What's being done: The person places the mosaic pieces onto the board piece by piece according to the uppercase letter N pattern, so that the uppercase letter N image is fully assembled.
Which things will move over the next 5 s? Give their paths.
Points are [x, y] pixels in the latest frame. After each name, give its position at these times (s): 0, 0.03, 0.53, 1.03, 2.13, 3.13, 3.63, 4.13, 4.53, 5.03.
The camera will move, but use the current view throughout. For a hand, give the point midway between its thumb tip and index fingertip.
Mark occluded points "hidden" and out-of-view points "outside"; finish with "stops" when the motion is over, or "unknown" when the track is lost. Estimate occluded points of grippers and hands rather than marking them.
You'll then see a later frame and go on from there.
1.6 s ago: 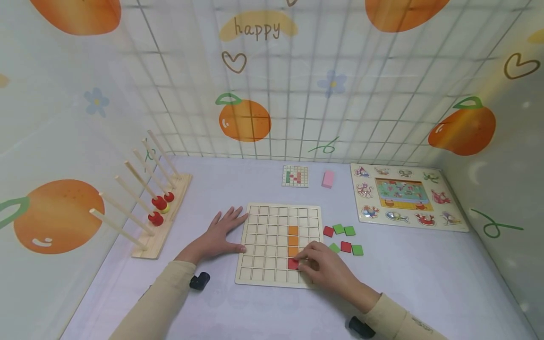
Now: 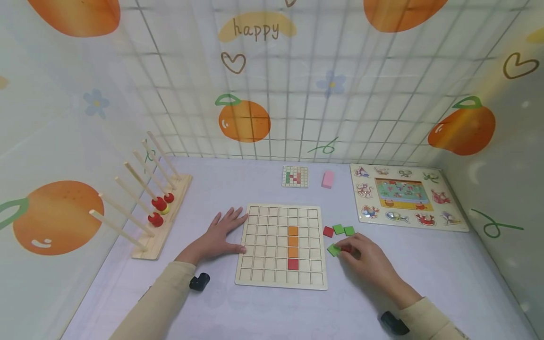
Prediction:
red square tile: [346, 247] [346, 247] [346, 246] [346, 246] [344, 243] [321, 247] [308, 250] [297, 251] [289, 251] [282, 252]
right hand: [336, 250] [337, 250] [342, 246] [342, 247] [340, 243] [320, 246] [307, 250] [295, 251] [287, 251] [280, 251]

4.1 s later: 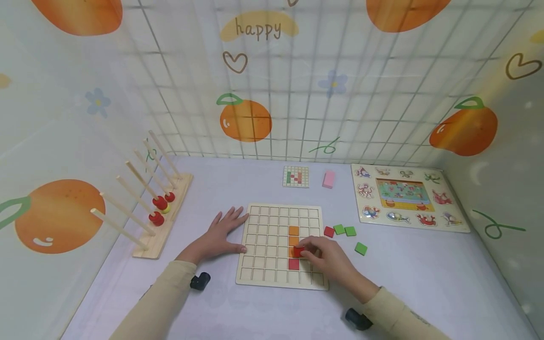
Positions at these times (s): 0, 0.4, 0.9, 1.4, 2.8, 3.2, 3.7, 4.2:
red square tile: [298, 251] [290, 251] [283, 252] stops
right hand: [296, 251] [288, 251] [281, 251] [280, 253] [280, 252] [280, 251] [288, 251] [304, 248]

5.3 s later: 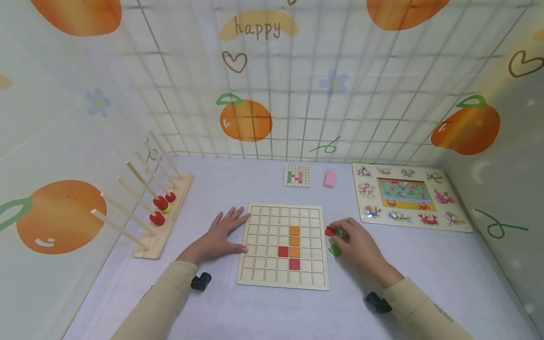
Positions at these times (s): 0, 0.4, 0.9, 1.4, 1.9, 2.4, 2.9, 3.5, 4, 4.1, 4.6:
red square tile: [330, 231] [330, 231] [333, 231] [334, 233] [333, 233] [327, 233] [315, 237] [302, 238] [293, 239] [291, 239] [282, 241]
right hand: [328, 233] [326, 232] [329, 232] [329, 234] [329, 232] [324, 232] [313, 236] [301, 237] [291, 238] [289, 239] [279, 240]

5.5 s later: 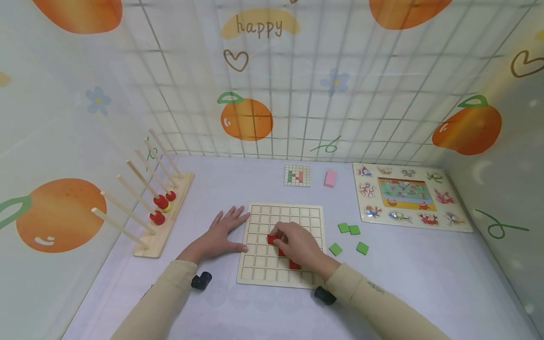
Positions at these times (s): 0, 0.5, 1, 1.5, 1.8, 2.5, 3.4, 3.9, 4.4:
right hand: [270, 239] [273, 240] [271, 240] [271, 239] [271, 239] [276, 239] [300, 243] [317, 246] [329, 247]

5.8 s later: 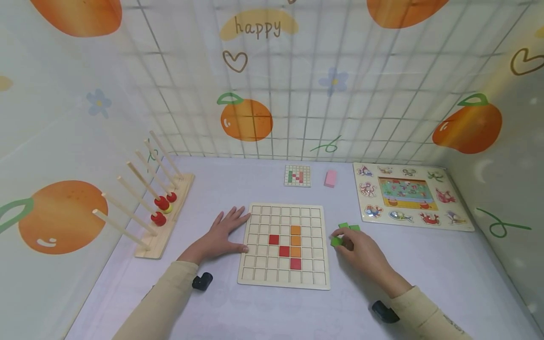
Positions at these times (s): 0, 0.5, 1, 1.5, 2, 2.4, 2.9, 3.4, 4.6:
green square tile: [337, 242] [336, 240] [333, 235] [324, 233] [312, 231] [303, 231] [288, 231] [277, 232] [263, 228]
right hand: [332, 241] [333, 239] [332, 235] [324, 233] [312, 231] [301, 230] [287, 231] [277, 232] [262, 229]

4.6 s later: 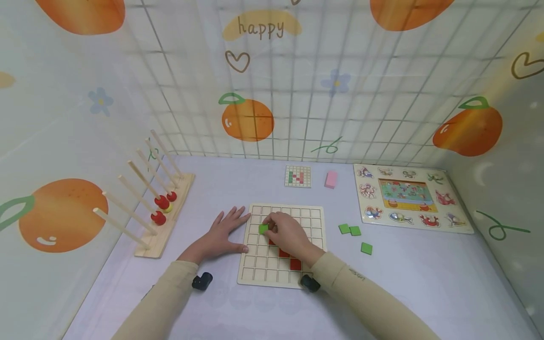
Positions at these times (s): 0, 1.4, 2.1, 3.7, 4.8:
right hand: [262, 229] [263, 229] [280, 234] [340, 230] [336, 235]

